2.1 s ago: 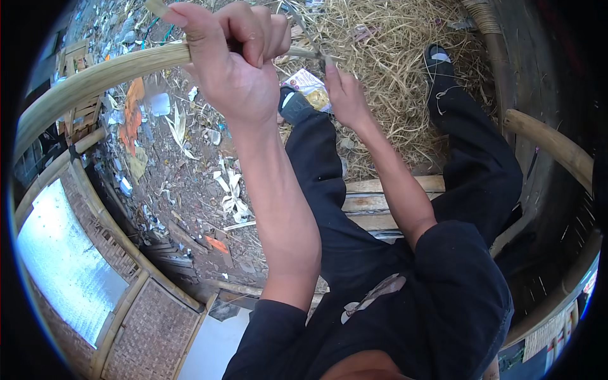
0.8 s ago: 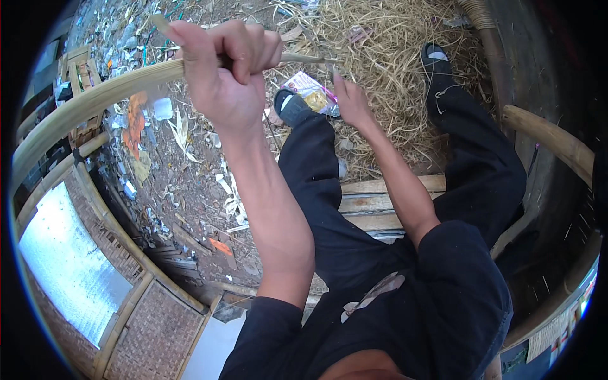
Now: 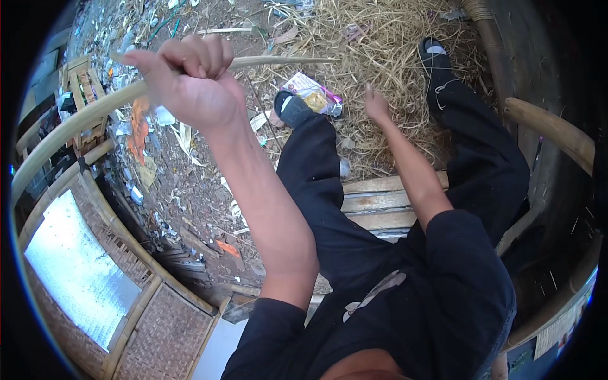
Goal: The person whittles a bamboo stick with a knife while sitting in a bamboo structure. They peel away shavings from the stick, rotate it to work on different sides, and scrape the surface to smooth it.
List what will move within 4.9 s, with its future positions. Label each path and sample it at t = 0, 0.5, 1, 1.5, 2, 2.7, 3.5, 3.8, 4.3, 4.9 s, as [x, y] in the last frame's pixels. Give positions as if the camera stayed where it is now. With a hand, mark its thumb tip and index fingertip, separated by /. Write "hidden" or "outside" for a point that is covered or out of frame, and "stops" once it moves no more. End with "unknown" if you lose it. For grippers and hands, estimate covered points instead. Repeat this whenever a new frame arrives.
long bamboo stick: [239, 62] [226, 50] [229, 61] [242, 52] [258, 45] [252, 53] [146, 77] [148, 72] [148, 78] [152, 74]
black-handled knife: [369, 84] [319, 72] [324, 72] [332, 66] [346, 64] [341, 67] [326, 57] [331, 68] [331, 40] [338, 72]
left hand: [118, 64]/[194, 75] [105, 109]/[194, 49] [106, 101]/[183, 78] [108, 90]/[194, 69] [113, 81]/[204, 60] [111, 87]/[202, 64] [146, 31]/[202, 79] [149, 37]/[205, 83] [144, 42]/[199, 84] [146, 33]/[204, 80]
right hand: [367, 82]/[370, 94] [320, 75]/[322, 91] [321, 72]/[322, 87] [333, 69]/[332, 86] [344, 66]/[344, 86] [342, 69]/[346, 85] [336, 77]/[343, 79] [336, 78]/[344, 81] [326, 68]/[333, 73] [342, 82]/[348, 88]

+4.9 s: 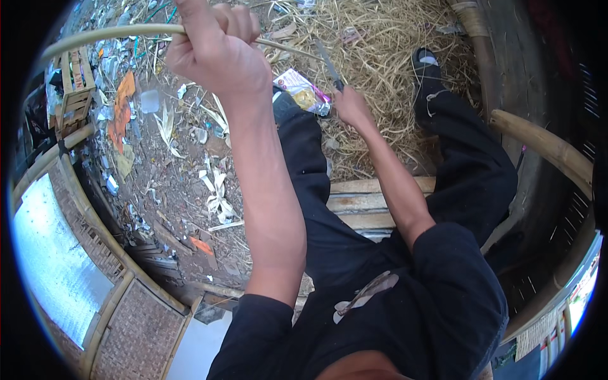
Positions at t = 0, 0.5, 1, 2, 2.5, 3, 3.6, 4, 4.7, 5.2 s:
long bamboo stick: [169, 28] [163, 27] [155, 45] [246, 45] [236, 51] [233, 47] [239, 48] [233, 55] [246, 47] [158, 59]
black-handled knife: [333, 71] [339, 69] [320, 64] [328, 73] [334, 76] [329, 70] [321, 72] [316, 76] [324, 67] [321, 74]
left hand: outside/[220, 47] outside/[212, 42] [154, 12]/[202, 51] [139, 23]/[192, 54] [129, 49]/[178, 64] [123, 38]/[181, 49] [132, 33]/[197, 48] [121, 50]/[181, 51] [136, 35]/[195, 38] [139, 36]/[199, 35]
right hand: [335, 81]/[340, 88] [341, 83]/[346, 84] [322, 78]/[322, 61] [326, 81]/[329, 70] [330, 81]/[333, 86] [329, 78]/[331, 87] [325, 83]/[325, 91] [316, 82]/[321, 86] [306, 80]/[313, 91] [309, 86]/[313, 91]

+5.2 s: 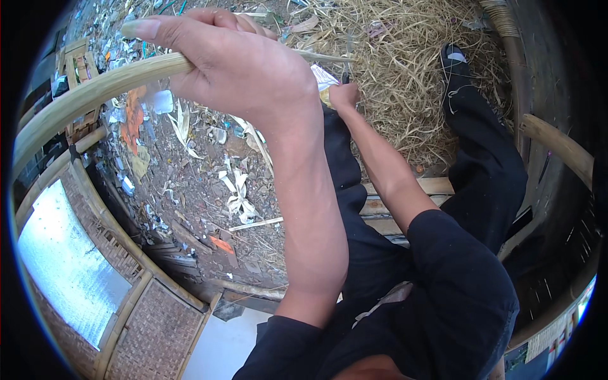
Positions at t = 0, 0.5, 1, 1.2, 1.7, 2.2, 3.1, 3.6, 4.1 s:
long bamboo stick: [171, 64] [279, 52] [284, 13] [305, 23] [281, 44] [320, 19] [309, 32] [321, 25] [283, 36]
black-handled knife: [346, 70] [357, 72] [363, 68] [351, 64] [350, 71] [362, 73] [351, 74] [372, 75] [364, 60]
left hand: [143, 35]/[225, 31] [133, 43]/[209, 39] [90, 88]/[232, 19] [96, 64]/[233, 32] [93, 104]/[204, 64] [92, 68]/[225, 39] [94, 97]/[220, 48] [97, 77]/[225, 47] [84, 106]/[198, 62]
right hand: [334, 84]/[338, 89] [344, 83]/[351, 88] [346, 92]/[349, 98] [342, 84]/[347, 90] [348, 85]/[354, 86] [359, 83]/[366, 82] [351, 83]/[359, 87] [376, 82]/[382, 81] [358, 78]/[363, 79]

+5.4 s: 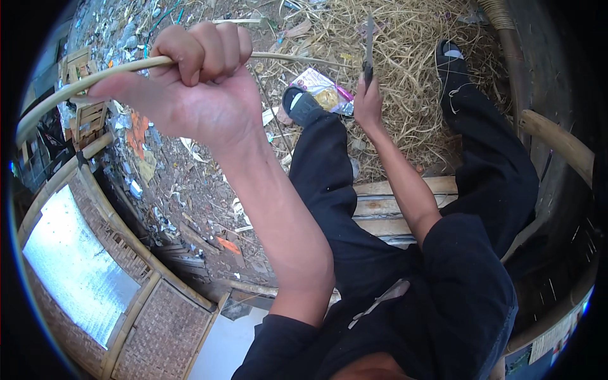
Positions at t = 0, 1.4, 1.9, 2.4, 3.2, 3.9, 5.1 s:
long bamboo stick: hidden [169, 180] [137, 132] [149, 343] outside outside outside
black-handled knife: [369, 57] [412, 71] outside outside [417, 29] [400, 171] [357, 133]
right hand: [358, 81]/[364, 81] [408, 93]/[408, 98] [402, 48]/[406, 56] [390, 27]/[391, 40] [419, 86]/[411, 80] [388, 201]/[395, 202] [365, 153]/[369, 151]

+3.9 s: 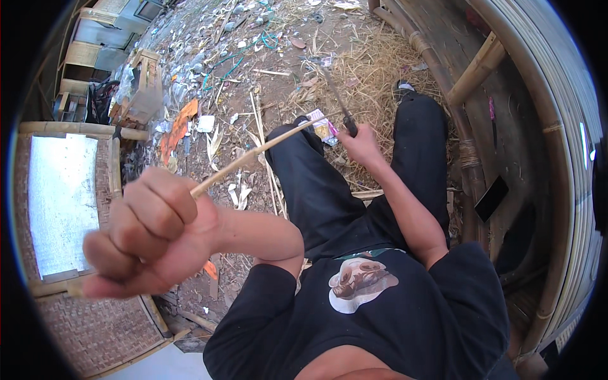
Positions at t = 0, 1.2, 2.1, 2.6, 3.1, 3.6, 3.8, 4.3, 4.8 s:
long bamboo stick: [261, 148] [275, 125] [263, 109] [257, 137] [216, 164] [244, 37] [302, 39] [234, 81] [256, 86]
black-handled knife: [342, 106] [328, 121] [326, 111] [353, 110] [318, 58] [305, 9] outside [291, 89] [319, 93]
left hand: [87, 292]/[139, 265] [83, 297]/[136, 263] [47, 217]/[94, 209] [74, 255]/[112, 244] [117, 338]/[127, 329] [200, 211]/[204, 210] [201, 176]/[200, 173] [134, 81]/[116, 73] [73, 131]/[136, 125]
right hand: [339, 131]/[347, 140] [333, 134]/[337, 137] [328, 129]/[331, 133] [344, 108]/[336, 119] [304, 68]/[298, 72] outside outside [315, 81]/[305, 67] [331, 88]/[327, 76]

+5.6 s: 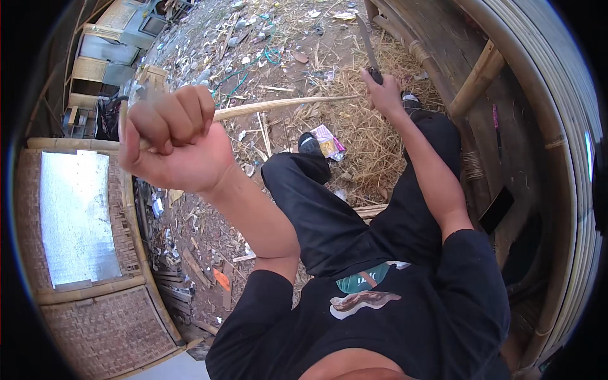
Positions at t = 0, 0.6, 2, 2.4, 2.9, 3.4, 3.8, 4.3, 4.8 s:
long bamboo stick: [271, 104] [269, 80] hidden hidden hidden [336, 103] [366, 158] [234, 223] [323, 119]
black-handled knife: [371, 57] [308, 77] [358, 90] hidden hidden hidden [387, 97] [287, 132] [336, 71]
left hand: [123, 121]/[162, 143] [130, 87]/[186, 101] [195, 120]/[254, 122] [208, 20]/outside [268, 36]/outside [500, 30]/[463, 66] [399, 306]/[387, 286] [173, 354]/[194, 327] [318, 209]/[310, 177]
right hand: [363, 68]/[369, 89] [312, 107]/[336, 125] [335, 116]/[340, 131] [338, 112]/[345, 124] [343, 113]/[349, 126] [383, 116]/[384, 127] [367, 108]/[359, 116] [271, 152]/[273, 155] [323, 87]/[327, 91]

